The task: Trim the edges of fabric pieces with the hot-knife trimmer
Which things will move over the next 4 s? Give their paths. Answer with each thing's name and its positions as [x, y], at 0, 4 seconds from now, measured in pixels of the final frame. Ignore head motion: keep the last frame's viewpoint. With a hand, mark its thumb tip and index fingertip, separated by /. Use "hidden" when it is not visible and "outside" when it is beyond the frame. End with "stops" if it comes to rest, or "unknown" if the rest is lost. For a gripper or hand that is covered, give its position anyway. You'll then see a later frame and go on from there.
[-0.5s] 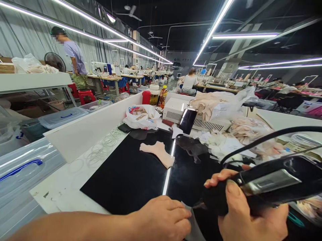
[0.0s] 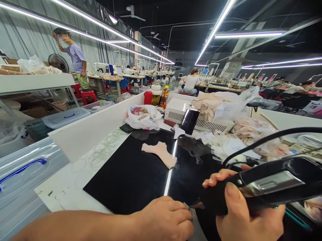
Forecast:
sheer Y-shaped fabric piece: [197, 226] [178, 230]
left hand: outside/[185, 227] [163, 230]/[160, 222]

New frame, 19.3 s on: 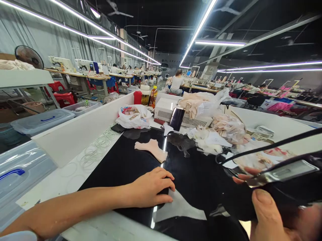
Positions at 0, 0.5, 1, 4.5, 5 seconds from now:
sheer Y-shaped fabric piece: [179, 208] [170, 194] [158, 155] hidden hidden
left hand: [172, 204]/[174, 194] [172, 192]/[172, 189] [155, 152]/[155, 144] outside outside

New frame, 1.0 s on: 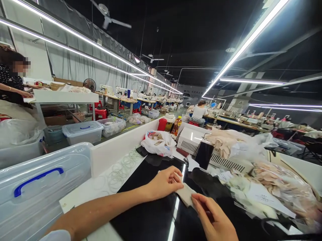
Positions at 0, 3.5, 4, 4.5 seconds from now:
left hand: [184, 188]/[182, 178] outside unknown

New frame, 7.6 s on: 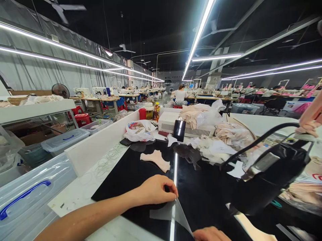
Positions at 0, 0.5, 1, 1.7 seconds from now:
translucent white mesh piece: [299, 234] [299, 234] outside outside
left hand: [175, 200]/[177, 199] [173, 187]/[175, 189] [174, 183]/[173, 185] [175, 183]/[174, 186]

